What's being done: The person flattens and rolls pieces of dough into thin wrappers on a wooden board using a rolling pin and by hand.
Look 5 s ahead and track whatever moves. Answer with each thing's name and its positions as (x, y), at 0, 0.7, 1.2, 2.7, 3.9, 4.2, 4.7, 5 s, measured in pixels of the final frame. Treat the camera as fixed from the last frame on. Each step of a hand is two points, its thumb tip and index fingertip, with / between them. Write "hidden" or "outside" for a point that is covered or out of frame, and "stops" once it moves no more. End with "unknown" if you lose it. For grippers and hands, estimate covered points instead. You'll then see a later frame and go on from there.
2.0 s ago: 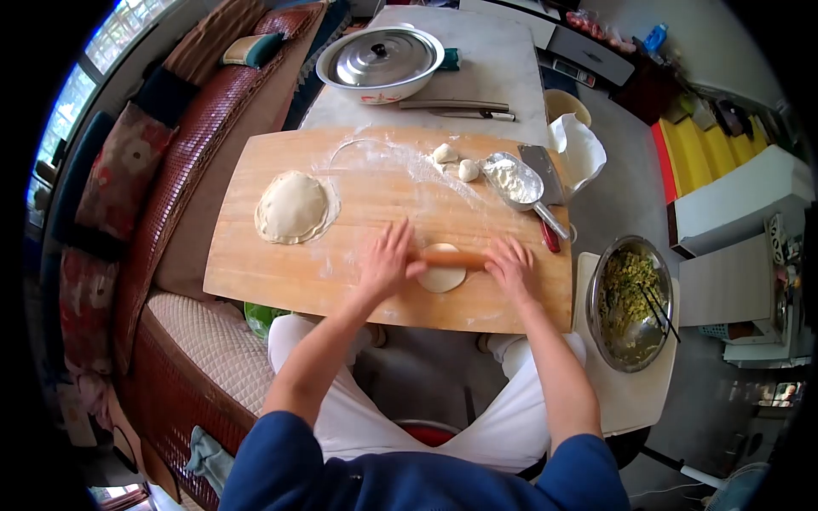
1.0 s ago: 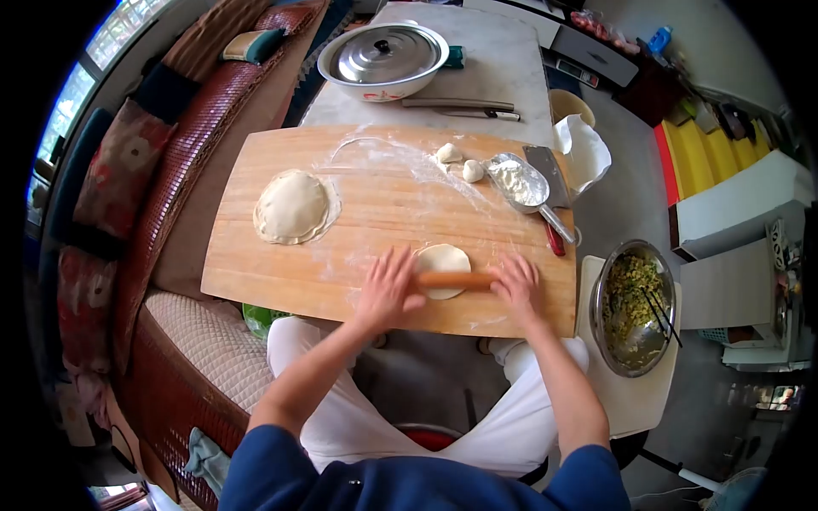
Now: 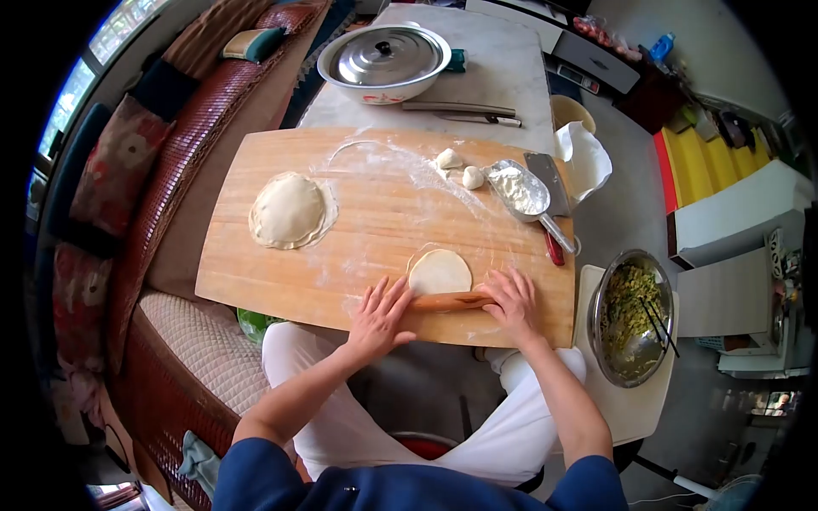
wooden rolling pin: (449, 301) (440, 247) (437, 246) (504, 221) (452, 246) (502, 233) (529, 223) (527, 223)
thin round dough wrapper: (440, 275) (440, 275) (440, 275) (470, 280) (439, 288) (442, 288) (499, 272) (481, 247)
left hand: (415, 338)/(409, 289) (406, 244)/(389, 210) (403, 236)/(381, 203) (490, 316)/(503, 278) (419, 257)/(406, 226) (422, 280)/(418, 262) (496, 245)/(490, 234) (507, 259)/(508, 230)
right hand: (485, 306)/(482, 288) (478, 255)/(475, 239) (476, 255)/(472, 240) (530, 267)/(539, 257) (489, 272)/(493, 253) (524, 280)/(534, 270) (540, 279)/(545, 271) (539, 278)/(542, 271)

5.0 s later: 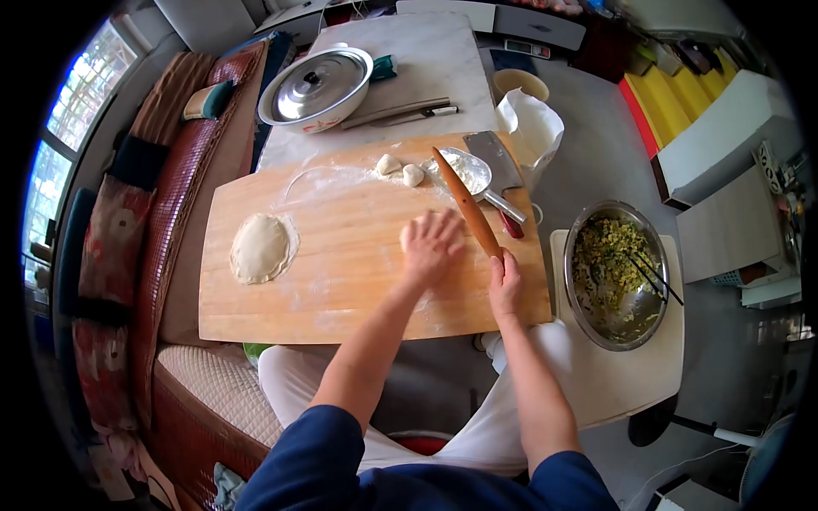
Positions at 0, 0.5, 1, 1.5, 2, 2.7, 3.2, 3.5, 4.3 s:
wooden rolling pin: (468, 204) (460, 208) (458, 208) (458, 209) (431, 254) (409, 294) (399, 286) (418, 296) (395, 257)
thin round dough wrapper: (431, 239) (404, 267) (407, 260) (414, 272) (386, 283) stops
left hand: (460, 245)/(455, 216) (433, 266)/(421, 237) (387, 258)/(383, 247) (400, 246)/(391, 232) (388, 298)/(371, 261) (386, 330)/(368, 288) (376, 305)/(354, 269) (387, 318)/(370, 278) (357, 258)/(335, 235)
right hand: (493, 256)/(497, 248) (490, 257)/(495, 250) (488, 256)/(495, 248) (487, 256)/(495, 248) (470, 280)/(477, 264) (447, 288)/(442, 274) (438, 282)/(430, 267) (455, 283)/(450, 267) (434, 257)/(429, 241)

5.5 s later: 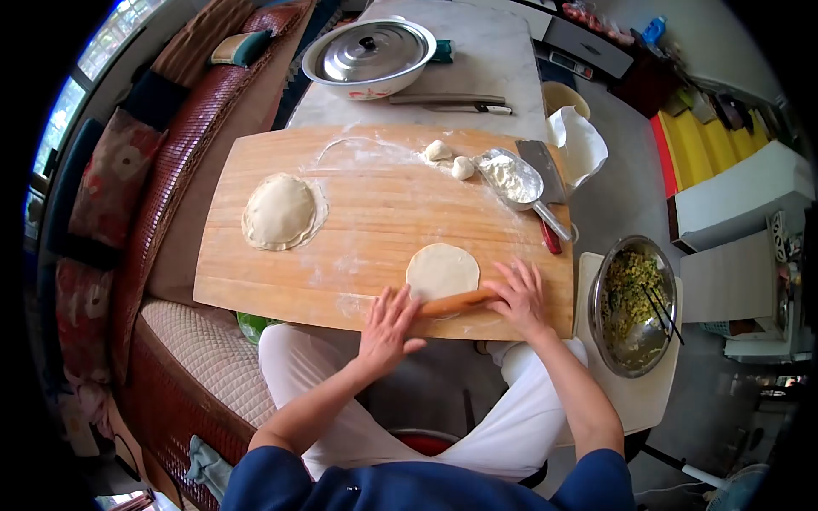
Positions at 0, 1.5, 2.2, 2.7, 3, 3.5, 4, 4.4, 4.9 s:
wooden rolling pin: (455, 303) (455, 299) (445, 247) (449, 249) (454, 288) (458, 281) (455, 284) (467, 296) (463, 292)
left hand: (421, 336)/(415, 293) (426, 333)/(416, 291) (402, 238)/(383, 209) (406, 234)/(384, 204) (423, 305)/(412, 270) (426, 297)/(415, 259) (417, 293)/(402, 260) (439, 333)/(433, 293) (435, 321)/(425, 278)
right hand: (490, 301)/(487, 284) (490, 296)/(488, 279) (487, 246)/(485, 230) (486, 252)/(487, 235) (486, 287)/(482, 267) (494, 270)/(488, 253) (490, 280)/(485, 261) (501, 287)/(497, 271) (502, 278)/(498, 262)

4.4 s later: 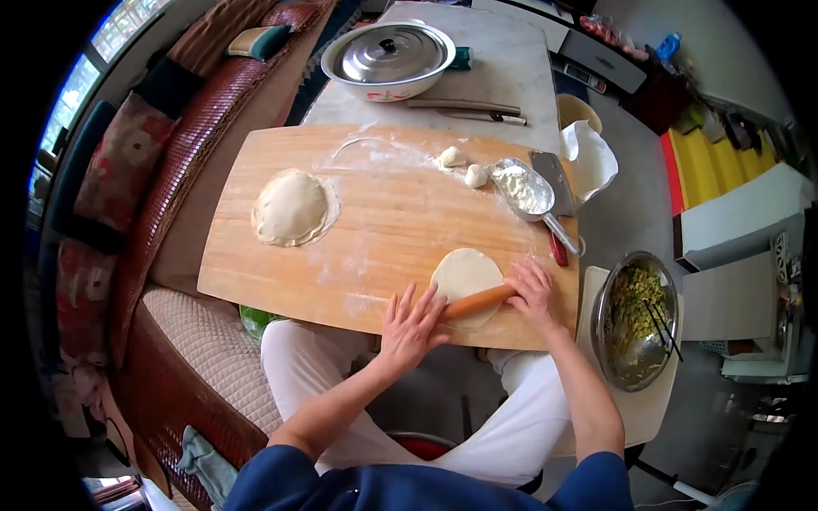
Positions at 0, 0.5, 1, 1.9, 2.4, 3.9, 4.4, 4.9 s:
wooden rolling pin: (474, 303) (470, 298) (466, 300) (542, 234) (514, 252) (457, 292) (481, 291) (458, 259)
thin round dough wrapper: (467, 286) (467, 286) (467, 286) (448, 232) (455, 276) (416, 269) (426, 280) (420, 271)
left hand: (444, 338)/(441, 298) (441, 326)/(434, 283) (432, 309)/(425, 270) (471, 250)/(461, 219) (463, 301)/(476, 273) (403, 280)/(379, 246) (419, 303)/(426, 262) (428, 273)/(414, 229)
right hand: (508, 296)/(505, 280) (509, 287)/(506, 271) (504, 295)/(501, 277) (573, 290)/(579, 278) (550, 298)/(559, 285) (501, 307)/(502, 288) (524, 314)/(528, 297) (499, 269)/(496, 252)

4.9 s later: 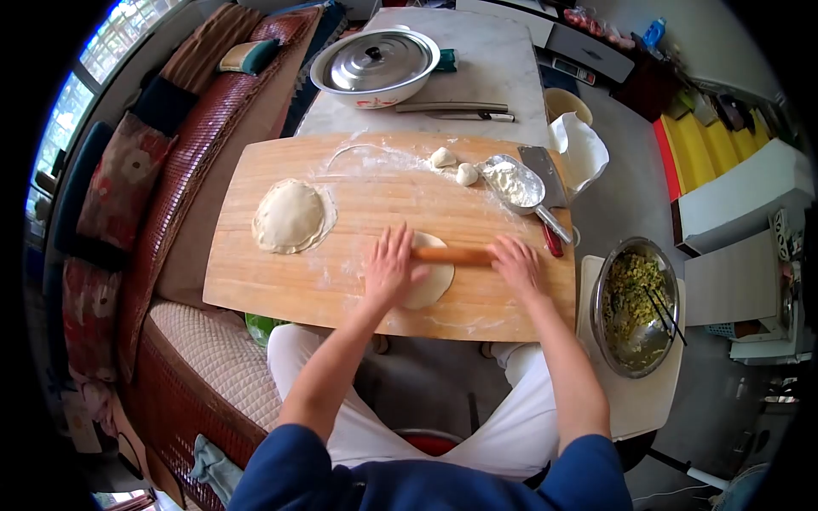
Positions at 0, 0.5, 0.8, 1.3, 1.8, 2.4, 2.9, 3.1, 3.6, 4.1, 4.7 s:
wooden rolling pin: (452, 255) (506, 239) (484, 287) (462, 250) (460, 229) (469, 292) (464, 268) (458, 247) (481, 229) (466, 245) (473, 223)
thin round dough wrapper: (417, 270) (424, 266) (434, 277) (429, 268) (429, 268) (429, 268) (429, 268) (429, 268) (435, 279) (427, 270) (427, 267)
left hand: (424, 271)/(408, 229) (449, 275)/(432, 238) (418, 305)/(430, 269) (430, 260)/(415, 220) (425, 218)/(400, 187) (417, 325)/(420, 280) (428, 303)/(416, 255) (424, 258)/(408, 218) (450, 300)/(459, 261) (436, 261)/(421, 218) (442, 246)/(417, 213)
right hand: (494, 263)/(490, 246) (539, 284)/(546, 269) (522, 309)/(526, 289) (500, 257)/(499, 239) (492, 243)/(496, 217) (512, 303)/(511, 284) (503, 272)/(498, 251) (496, 255)/(493, 228) (515, 265)/(519, 249) (503, 251)/(500, 234) (507, 256)/(512, 237)

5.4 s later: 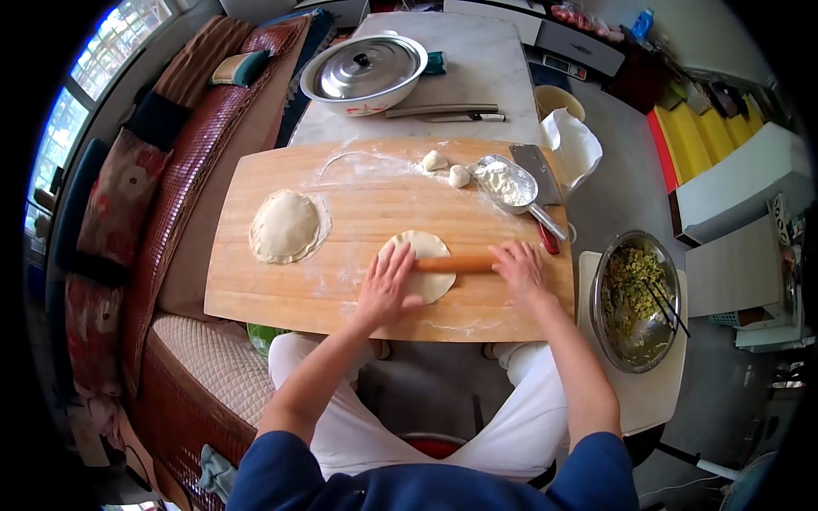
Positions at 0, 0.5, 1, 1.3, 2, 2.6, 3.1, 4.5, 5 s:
wooden rolling pin: (456, 264) (462, 266) (487, 232) (459, 268) (487, 258) (451, 262) (466, 283) (468, 276) (466, 283)
thin round dough wrapper: (417, 267) (417, 267) (427, 271) (421, 272) (426, 272) (428, 279) stops
left hand: (424, 299)/(411, 252) (429, 298)/(419, 251) (446, 304)/(456, 263) (419, 306)/(409, 260) (422, 276)/(403, 242) (418, 296)/(405, 252) (424, 304)/(410, 264) (430, 278)/(415, 243) (410, 312)/(403, 268)
right hand: (494, 269)/(490, 250) (497, 278)/(495, 252) (515, 267)/(522, 253) (498, 273)/(496, 256) (527, 292)/(529, 270) (489, 266)/(484, 247) (511, 295)/(506, 275) (515, 291)/(512, 268) (514, 300)/(512, 280)

